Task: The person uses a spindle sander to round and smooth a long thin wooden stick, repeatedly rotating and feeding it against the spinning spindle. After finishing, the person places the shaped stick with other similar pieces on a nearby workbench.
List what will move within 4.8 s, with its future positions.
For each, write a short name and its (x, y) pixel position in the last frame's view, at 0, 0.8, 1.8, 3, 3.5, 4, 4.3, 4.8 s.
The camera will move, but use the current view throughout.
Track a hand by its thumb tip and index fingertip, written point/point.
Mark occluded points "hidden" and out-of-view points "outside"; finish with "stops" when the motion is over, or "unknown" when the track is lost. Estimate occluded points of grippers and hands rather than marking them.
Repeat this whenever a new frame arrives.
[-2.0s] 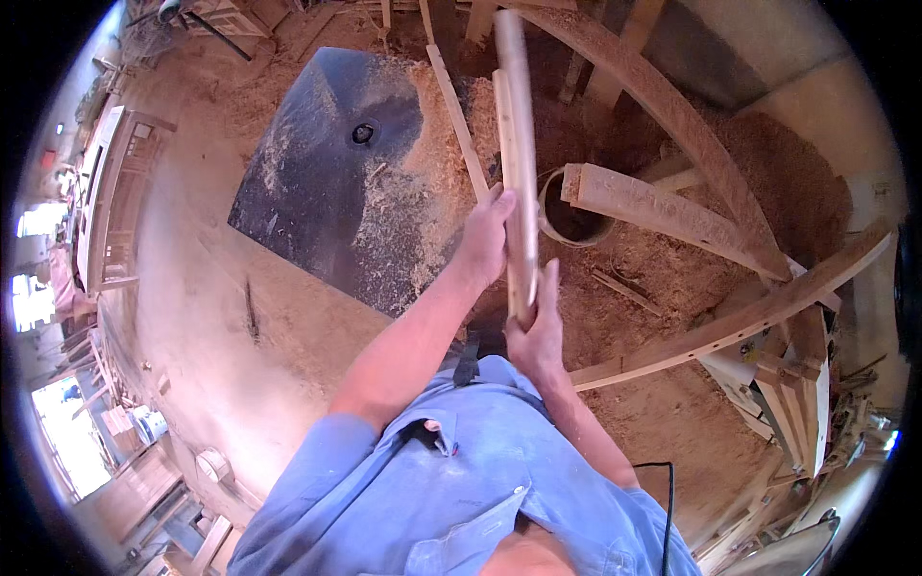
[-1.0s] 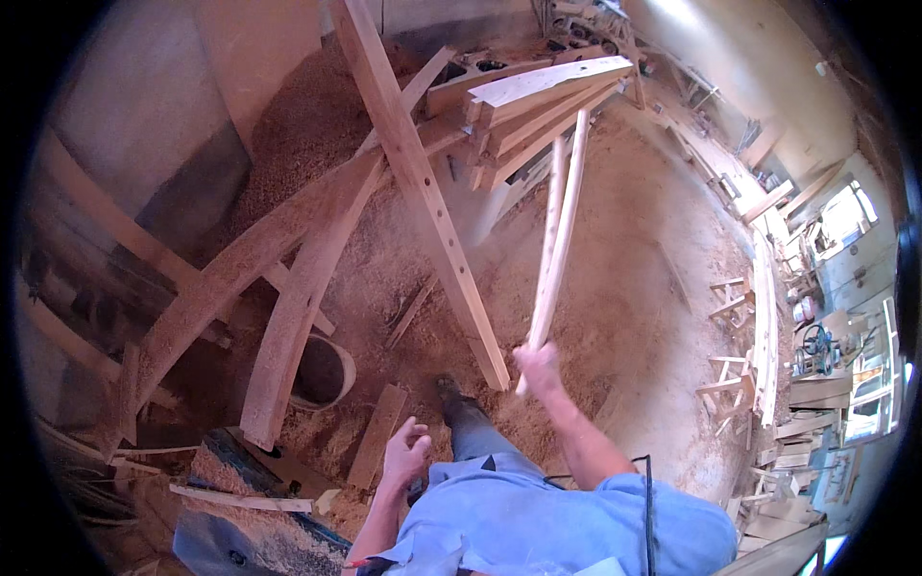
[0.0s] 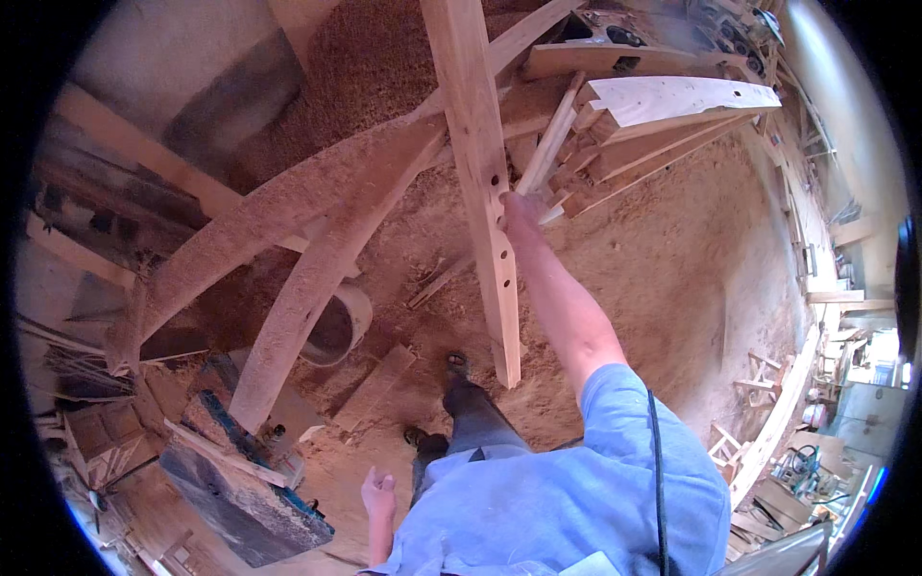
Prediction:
long thin curved wooden stick: (223, 455) (223, 455) (218, 451) (260, 530) (255, 529) (266, 524) stops
left hand: (389, 479)/(374, 467) (385, 487)/(373, 476) (335, 575)/(326, 566) (293, 550)/(286, 541) (240, 508)/(230, 504) (244, 502)/(229, 497) stops
right hand: (499, 192)/(519, 192) (514, 195)/(520, 185) (291, 455)/(281, 440) (343, 543)/(323, 525) (347, 551)/(331, 534) (354, 554)/(334, 537) stops

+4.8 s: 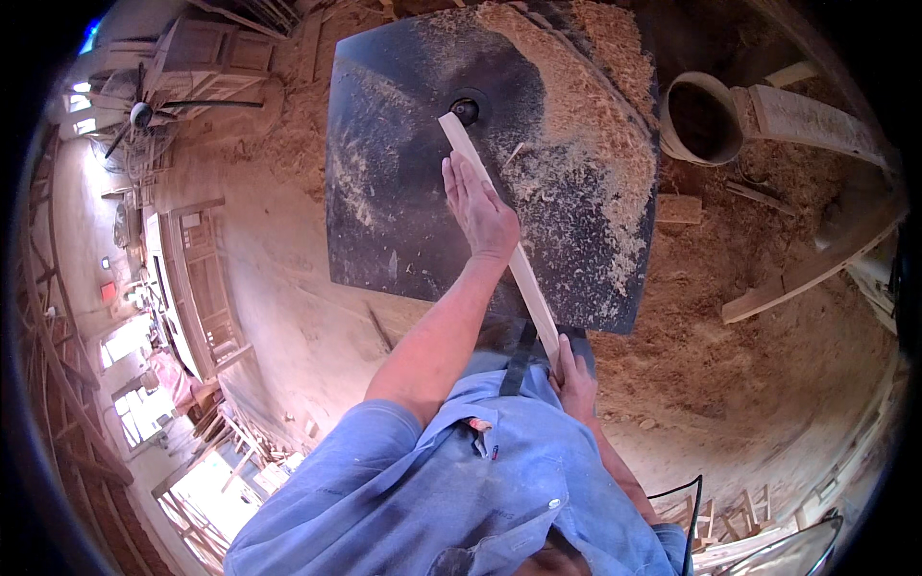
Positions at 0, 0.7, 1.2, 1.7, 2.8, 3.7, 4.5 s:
long thin curved wooden stick: (511, 246) (510, 240) (517, 249) (512, 236) (497, 201) (477, 160) (455, 123)
left hand: (483, 184)/(459, 156) (484, 175)/(460, 148) (489, 182)/(464, 156) (482, 170)/(458, 144) (464, 132)/(441, 114) (439, 85)/(418, 77) (422, 52)/(388, 47)
right hand: (552, 376)/(565, 336) (549, 373)/(562, 331) (556, 377)/(566, 336) (555, 362)/(561, 327) (546, 332)/(551, 305) (533, 279)/(534, 254) (507, 224)/(507, 193)

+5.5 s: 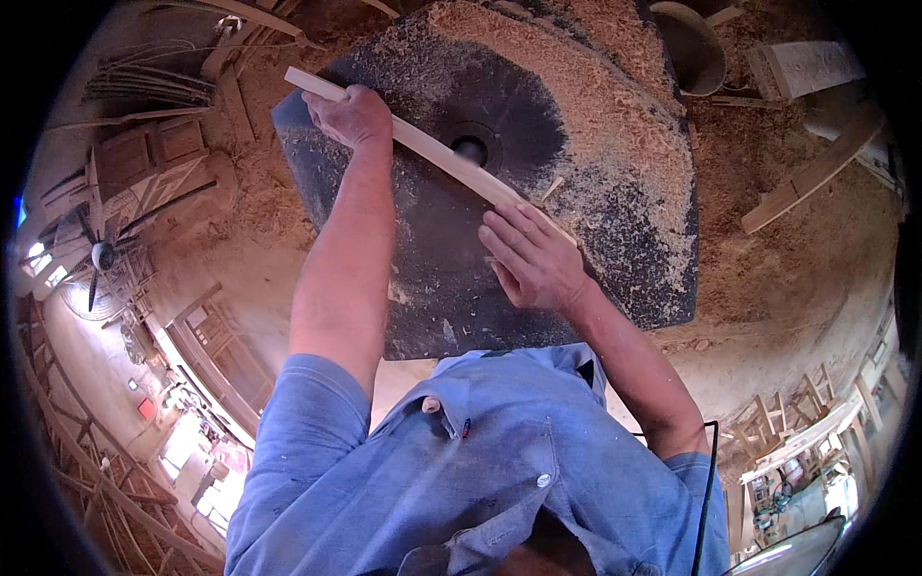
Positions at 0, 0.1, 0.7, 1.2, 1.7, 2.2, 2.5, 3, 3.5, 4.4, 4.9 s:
long thin curved wooden stick: (432, 150) (427, 148) (397, 136) (367, 138) (317, 164) (323, 241) (408, 268) (550, 299) (553, 290) (547, 282) (547, 283)
left hand: (346, 92)/(301, 95) (344, 88)/(301, 93) (310, 89)/(269, 103) (282, 102)/(250, 114) (237, 153)/(228, 161) (260, 223)/(254, 203) (327, 238)/(325, 210) (517, 259)/(480, 236) (523, 253)/(487, 228) (521, 241)/(486, 213) (520, 238)/(487, 211)
right hand: (505, 260)/(488, 230) (501, 256)/(482, 225) (460, 232)/(438, 195) (428, 219)/(404, 182) (382, 213)/(350, 187) (470, 314)/(451, 269) (554, 342)/(539, 312) (612, 379)/(616, 347) (599, 376)/(609, 345) (594, 372)/(602, 340) (592, 372)/(600, 341)

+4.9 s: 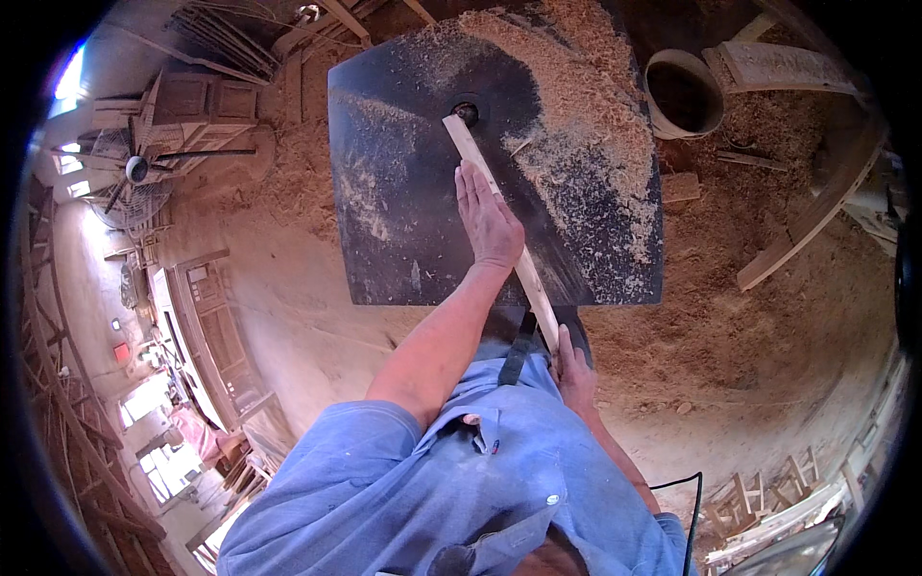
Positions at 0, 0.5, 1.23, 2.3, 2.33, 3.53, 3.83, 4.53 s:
long thin curved wooden stick: (517, 248) (519, 251) (515, 236) (504, 208) (503, 206) (483, 170) (478, 157) (464, 142)
left hand: (496, 195)/(472, 167) (496, 195)/(472, 166) (490, 182)/(466, 154) (471, 145)/(446, 121) (470, 144)/(445, 120) (455, 118)/(430, 99) (446, 107)/(422, 89) (414, 67)/(389, 54)
right hand: (555, 365)/(565, 326) (556, 363)/(567, 326) (557, 350)/(564, 316) (552, 313)/(559, 291) (552, 312)/(559, 290) (541, 280)/(545, 259) (536, 268)/(540, 246) (533, 259)/(536, 234)

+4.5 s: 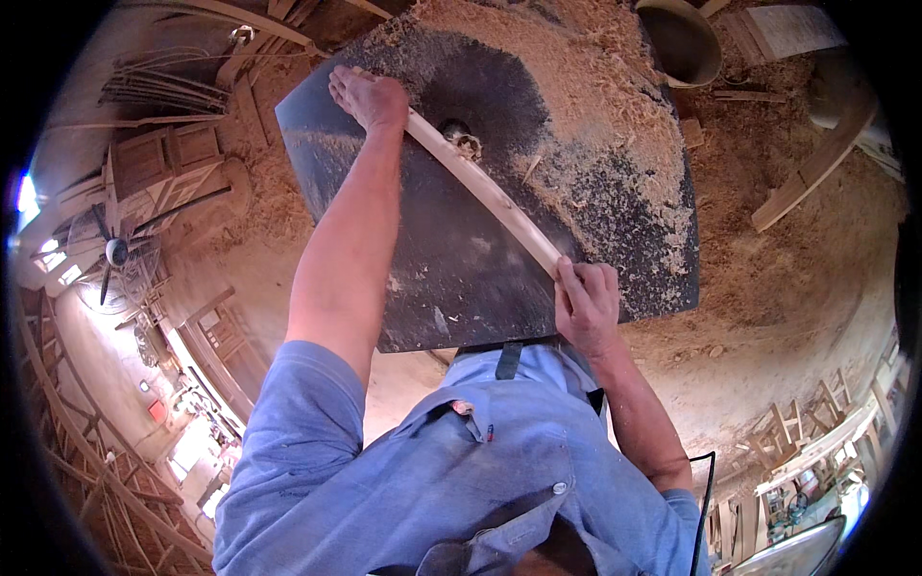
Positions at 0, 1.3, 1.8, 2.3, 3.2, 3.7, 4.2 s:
long thin curved wooden stick: (458, 163) (428, 140) (428, 139) (418, 134) (390, 129) (369, 133) (341, 146)
left hand: (372, 78)/(338, 69) (369, 81)/(326, 87) (365, 90)/(322, 89) (352, 89)/(313, 88) (319, 93)/(281, 99) (300, 106)/(262, 120) (275, 131)/(245, 148)
right hand: (562, 283)/(563, 260) (517, 216)/(512, 185) (501, 251)/(482, 214) (486, 246)/(468, 203) (448, 221)/(426, 176) (424, 208)/(397, 167) (388, 200)/(359, 166)

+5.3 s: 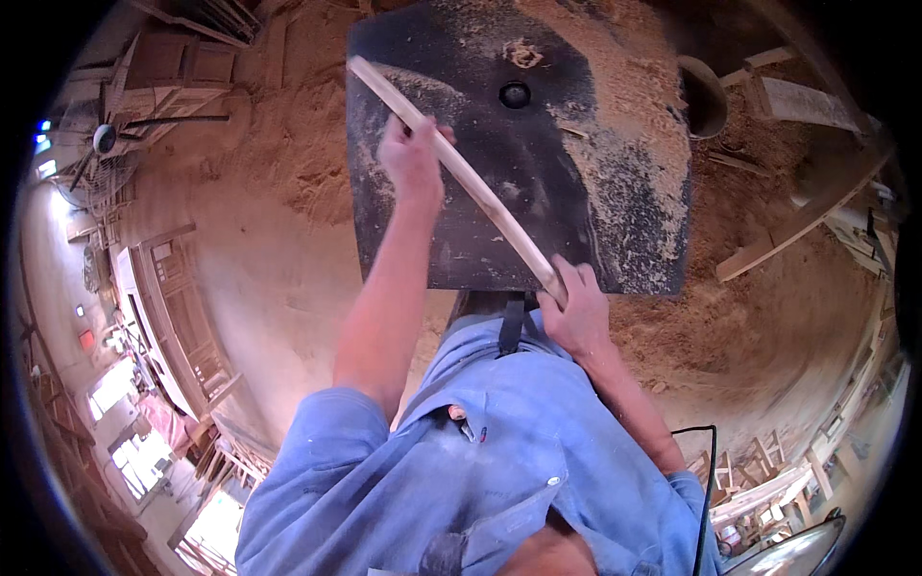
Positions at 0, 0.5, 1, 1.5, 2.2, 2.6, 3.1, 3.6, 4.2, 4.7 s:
long thin curved wooden stick: (468, 177) (557, 245) (553, 234) (550, 229) (553, 230) (549, 217) (552, 226) (549, 214) (549, 199) (531, 169)
left hand: (427, 123)/(426, 115) (543, 208)/(514, 177) (537, 190)/(512, 160) (541, 189)/(519, 158) (543, 185)/(523, 154) (537, 171)/(515, 139) (542, 182)/(521, 151) (535, 165)/(513, 134) (521, 135)/(496, 109) (466, 40)/(445, 32)
right hand: (548, 292)/(556, 262) (597, 350)/(605, 338) (578, 343)/(590, 337) (571, 344)/(584, 341) (571, 342)/(582, 339) (568, 331)/(579, 326) (569, 340)/(581, 335) (571, 328)/(589, 312) (577, 311)/(591, 291) (579, 320)/(592, 299)

